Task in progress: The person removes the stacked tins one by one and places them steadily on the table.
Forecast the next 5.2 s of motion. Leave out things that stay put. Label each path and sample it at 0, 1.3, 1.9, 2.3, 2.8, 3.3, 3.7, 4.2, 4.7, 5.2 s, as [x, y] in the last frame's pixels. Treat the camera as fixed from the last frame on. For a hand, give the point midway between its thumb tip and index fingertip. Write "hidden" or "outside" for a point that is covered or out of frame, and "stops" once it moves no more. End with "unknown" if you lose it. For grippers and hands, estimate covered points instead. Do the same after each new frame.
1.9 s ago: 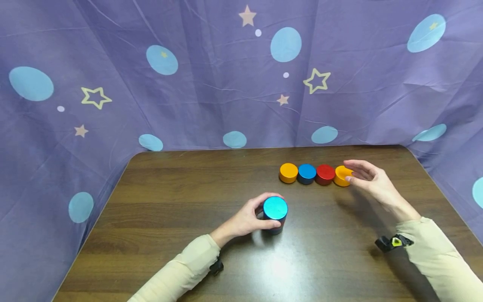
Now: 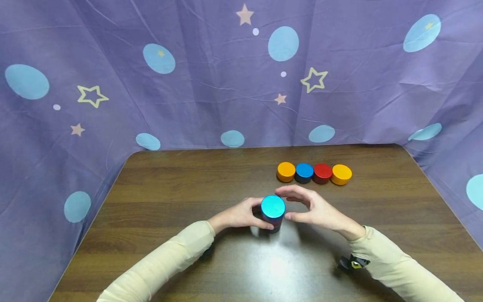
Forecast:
blue round tin: [273, 209] [289, 202] [307, 200] [320, 196] [341, 192] [353, 189] [360, 185] [363, 179] [362, 177] [360, 176]
right hand: [275, 203] [286, 200] [304, 197] [317, 193] [339, 188] [350, 186] [357, 183] [360, 177] [359, 174] [357, 174]

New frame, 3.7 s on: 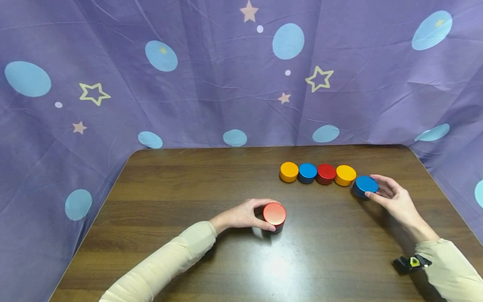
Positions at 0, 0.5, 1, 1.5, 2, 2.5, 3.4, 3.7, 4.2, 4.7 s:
right hand: [362, 184] [365, 178] [364, 175] [362, 175] [363, 173] [375, 165] [346, 185] [336, 192] [323, 201] [311, 211]

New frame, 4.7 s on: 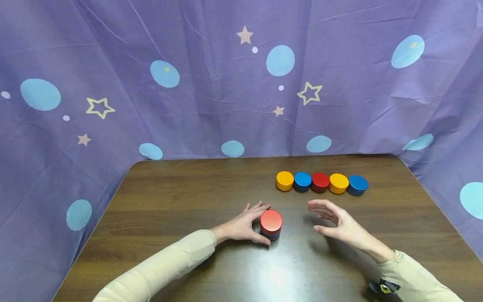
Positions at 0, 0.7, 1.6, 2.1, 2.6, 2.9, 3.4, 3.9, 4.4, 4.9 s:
red round tin: [271, 222] [271, 222] [272, 222] [276, 218] [287, 215] [297, 214] [319, 208] [332, 204] [349, 201] [361, 198]
right hand: [306, 215] [283, 218] [266, 218] [271, 216] [282, 212] [292, 211] [314, 205] [328, 201] [345, 199] [358, 195]

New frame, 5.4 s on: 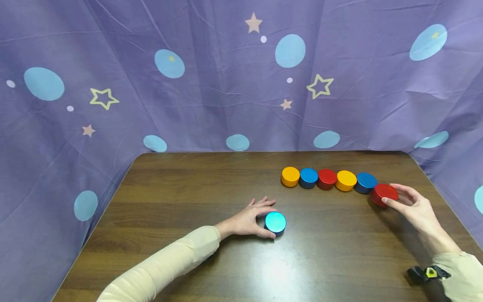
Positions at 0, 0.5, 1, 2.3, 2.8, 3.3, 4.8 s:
red round tin: [384, 195] [390, 191] [387, 185] stops
light blue round tin: [275, 224] [275, 224] [275, 224] [275, 224] [269, 220] [266, 213] [261, 178]
right hand: [381, 192] [387, 188] [383, 182] [393, 180] [384, 184] [359, 200] [343, 204]

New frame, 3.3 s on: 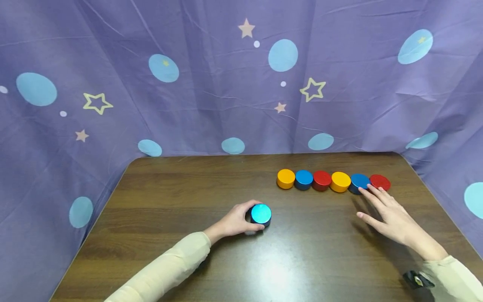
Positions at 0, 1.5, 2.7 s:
light blue round tin: [261, 216] [256, 181] [267, 179]
left hand: [258, 216] [254, 181] [263, 177]
right hand: [353, 201] [337, 204] [338, 206]

